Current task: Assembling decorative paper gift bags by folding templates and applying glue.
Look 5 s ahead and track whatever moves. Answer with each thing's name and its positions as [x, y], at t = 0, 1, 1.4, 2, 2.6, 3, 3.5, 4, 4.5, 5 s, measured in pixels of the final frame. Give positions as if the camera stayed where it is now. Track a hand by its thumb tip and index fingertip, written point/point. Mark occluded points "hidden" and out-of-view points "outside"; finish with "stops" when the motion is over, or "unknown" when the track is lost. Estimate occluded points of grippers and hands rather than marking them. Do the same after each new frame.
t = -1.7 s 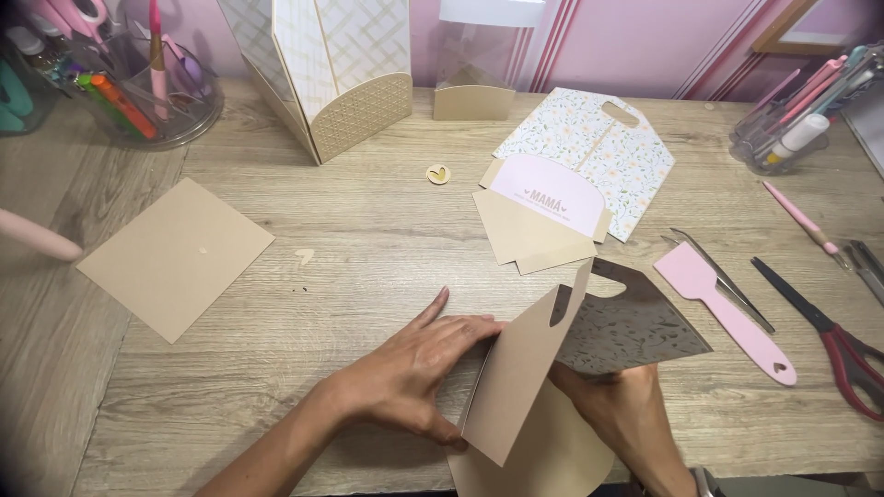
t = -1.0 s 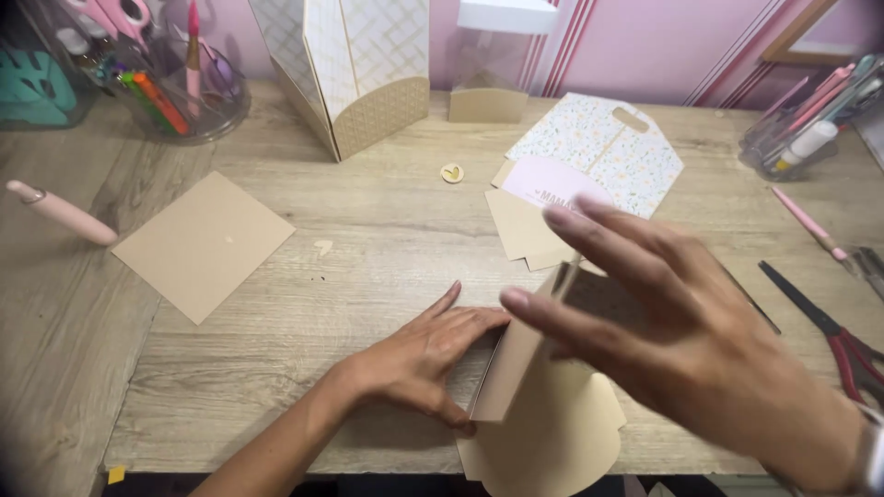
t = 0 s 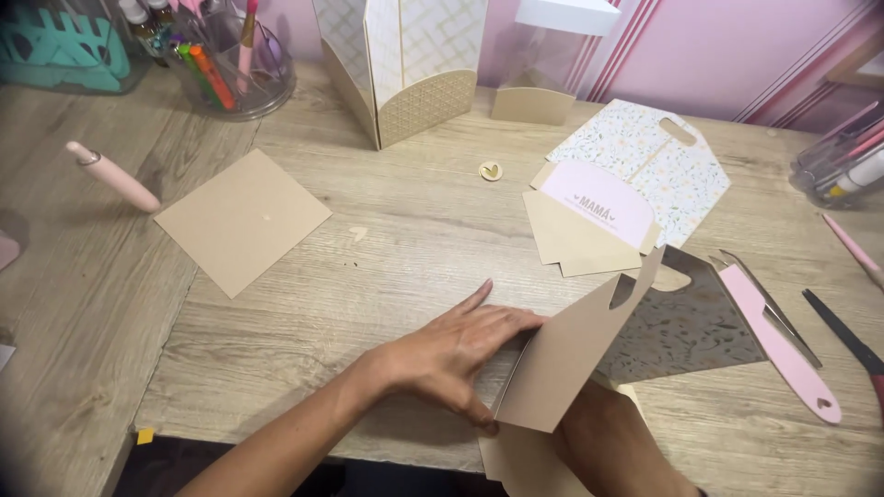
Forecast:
kraft paper gift bag with floral lining: [597, 352] [589, 352] [589, 349] [592, 342] [595, 351] [595, 346] [590, 313] [588, 309] [581, 316] [629, 304]
left hand: [492, 429]/[545, 320] [495, 431]/[549, 322] [499, 432]/[550, 323] [506, 441]/[552, 324] [505, 441]/[550, 329] [503, 438]/[549, 327] [556, 417]/[524, 277] [536, 376]/[510, 270] [500, 337]/[500, 269] [490, 345]/[488, 280]
right hand: [549, 407]/[545, 383] [583, 427]/[568, 370] [563, 420]/[553, 372] [592, 365]/[645, 409] [582, 360]/[611, 380] [598, 368]/[649, 401] [563, 421]/[615, 369] [541, 378]/[578, 357] [541, 373]/[575, 371] [561, 385]/[593, 375]

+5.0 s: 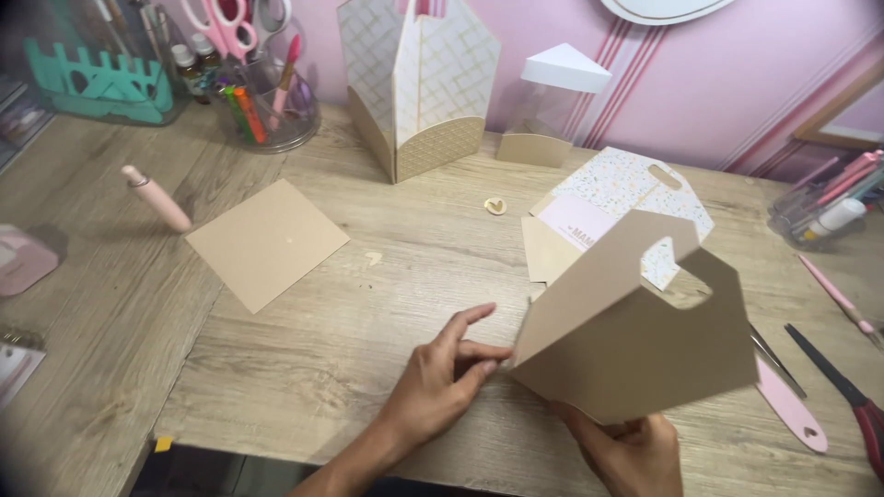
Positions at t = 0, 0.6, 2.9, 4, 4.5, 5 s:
kraft paper gift bag with floral lining: [622, 331] [547, 381] [553, 373] [560, 367] [551, 377] [551, 372]
left hand: [495, 364]/[493, 304] [496, 343]/[506, 299] [563, 476]/[567, 459] [597, 427]/[600, 400] unknown
right hand: [559, 407]/[589, 400] [588, 432]/[546, 373] [583, 375]/[554, 336] [625, 395]/[593, 342] [601, 401]/[591, 347] [582, 492]/[579, 490]

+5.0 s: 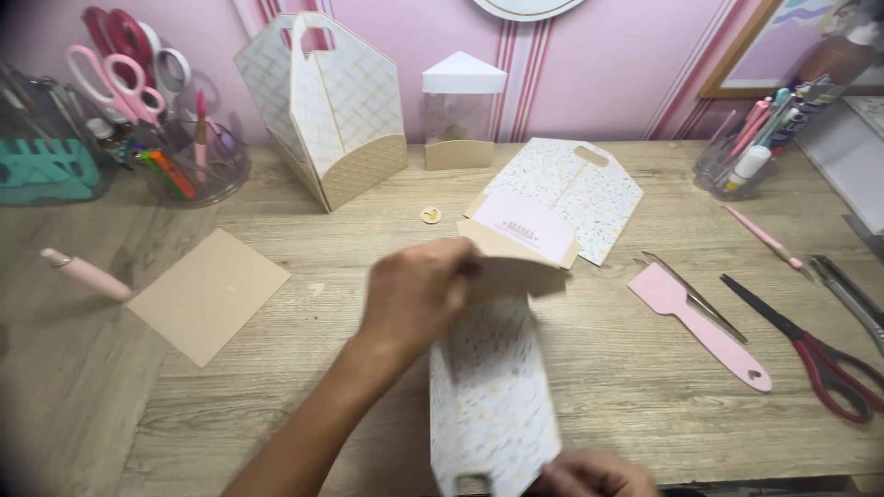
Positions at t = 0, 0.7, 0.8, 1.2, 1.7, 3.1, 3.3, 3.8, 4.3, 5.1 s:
kraft paper gift bag with floral lining: [490, 362] [507, 337] [509, 330] [510, 317] [510, 315] [513, 324] stops
left hand: [461, 270]/[477, 265] [421, 371]/[426, 304] [422, 365]/[432, 308] [434, 368]/[435, 308] [431, 377]/[435, 333] [438, 380]/[425, 311] [447, 375]/[426, 312] stops
right hand: [546, 470]/[544, 469] [538, 382]/[523, 373] [493, 389]/[477, 347] [479, 340]/[467, 313] [483, 340]/[463, 300] [494, 373]/[436, 366] [494, 368]/[445, 346] [503, 350]/[478, 332] [498, 371]/[444, 350] [508, 352]/[462, 319]

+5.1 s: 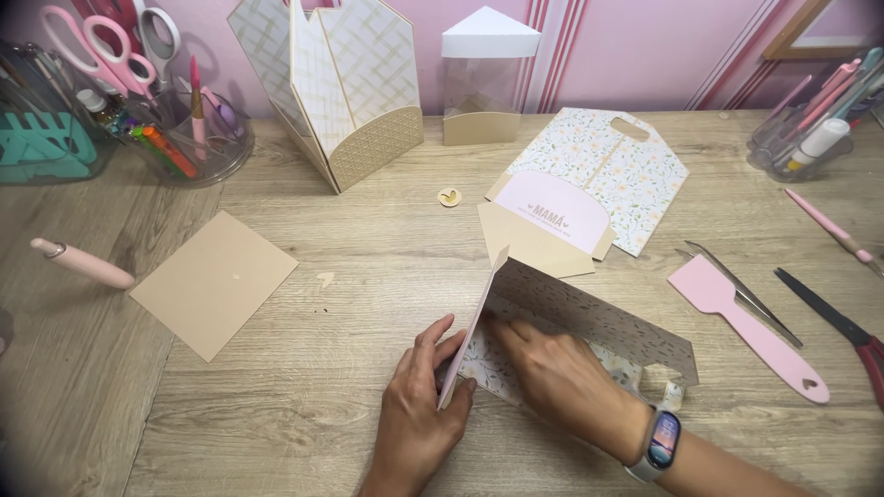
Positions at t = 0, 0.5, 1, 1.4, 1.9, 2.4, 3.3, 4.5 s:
kraft paper gift bag with floral lining: [550, 326] [554, 327] [552, 350] [542, 303] [514, 323] [532, 322] [530, 300] [527, 295]
white glue bottle with yellow tip: [818, 142] [818, 142] [818, 142] [818, 142] [818, 142] [828, 136] [603, 367] [603, 368]
left hand: [473, 384]/[452, 317] [473, 384]/[455, 319] [459, 421]/[400, 334] [437, 369]/[379, 286] [456, 405]/[418, 351] [513, 457]/[490, 451] [594, 494]/[560, 411] [587, 493]/[557, 414]
right hand: [538, 357]/[486, 320] [530, 354]/[493, 319] [651, 403]/[696, 318] [883, 319]/[779, 199] [567, 366]/[602, 227] [798, 134]/[829, 133] [586, 376]/[584, 365] [585, 373]/[586, 364]

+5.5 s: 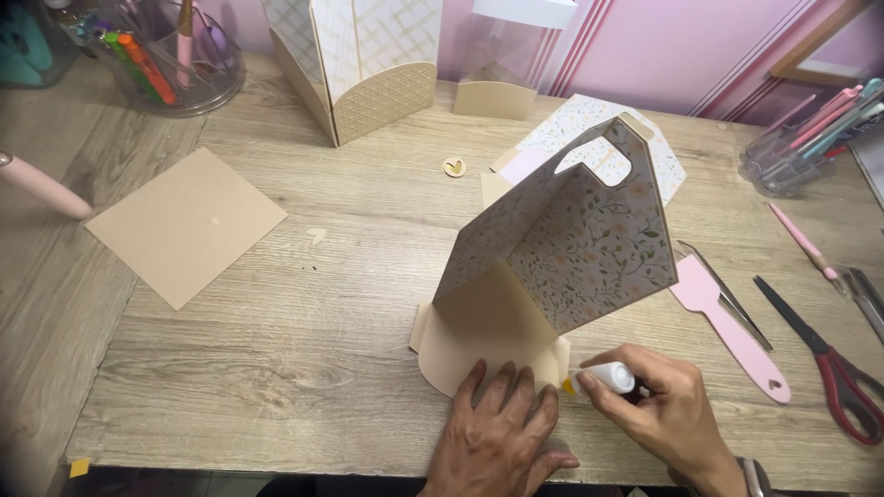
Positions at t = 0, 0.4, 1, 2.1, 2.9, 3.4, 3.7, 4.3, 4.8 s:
kraft paper gift bag with floral lining: [536, 269] [534, 267] [536, 266] [533, 269] [532, 250] stops
white glue bottle with yellow tip: [604, 377] [603, 368] [602, 363] [635, 364] [472, 341] [462, 348] [473, 347] [481, 347] [489, 352]
left hand: [577, 459]/[550, 389] [577, 460]/[550, 390] [580, 457]/[552, 387] [602, 468]/[558, 380] [552, 440]/[532, 387] [540, 428]/[537, 389] [566, 476]/[536, 389] [571, 482]/[528, 389] [573, 472]/[526, 387]
right hand: [580, 379]/[584, 382] [576, 374]/[579, 363] [579, 373]/[583, 365] [622, 362]/[618, 335] [470, 347]/[481, 341] [461, 354]/[472, 344] [468, 352]/[493, 355] [474, 349]/[497, 354] [482, 351]/[502, 363]

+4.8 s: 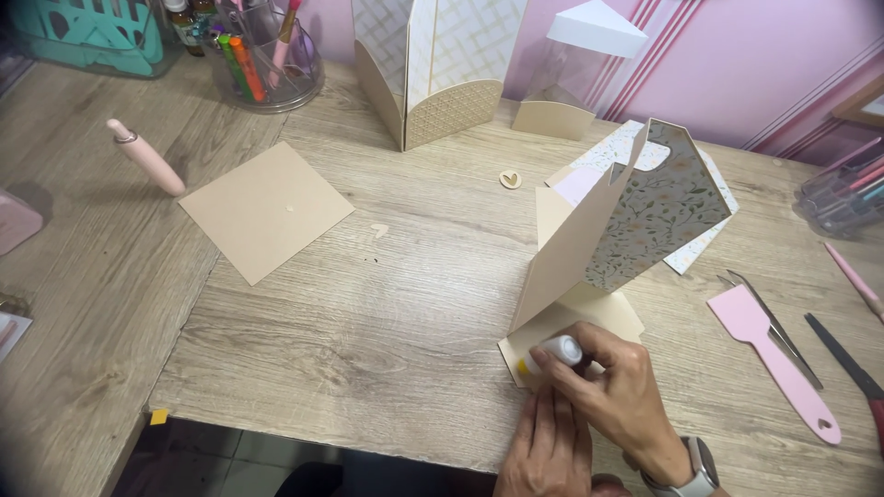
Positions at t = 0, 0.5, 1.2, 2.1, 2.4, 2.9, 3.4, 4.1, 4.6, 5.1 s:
kraft paper gift bag with floral lining: [594, 262] [594, 263] [597, 264] [596, 264] [594, 266] [592, 276] [592, 276] [615, 282] [623, 277] [619, 270]
white glue bottle with yellow tip: [554, 353] [552, 371] [546, 359] [537, 346] [651, 356] outside outside stops
left hand: [626, 481]/[577, 397] [610, 455]/[587, 390] [628, 482]/[580, 397] [577, 423]/[578, 403] [600, 449]/[577, 400] [568, 424]/[580, 401] [569, 423]/[577, 403] [553, 336]/[582, 194] [567, 359]/[585, 228] [542, 409]/[571, 234]
right hand: [538, 356]/[556, 370] [532, 372]/[554, 382] [528, 363]/[551, 374] [523, 351]/[542, 352] [638, 356]/[642, 345] outside [802, 220]/[812, 209] [610, 402]/[603, 382] [613, 371]/[616, 333] [560, 369]/[585, 322]

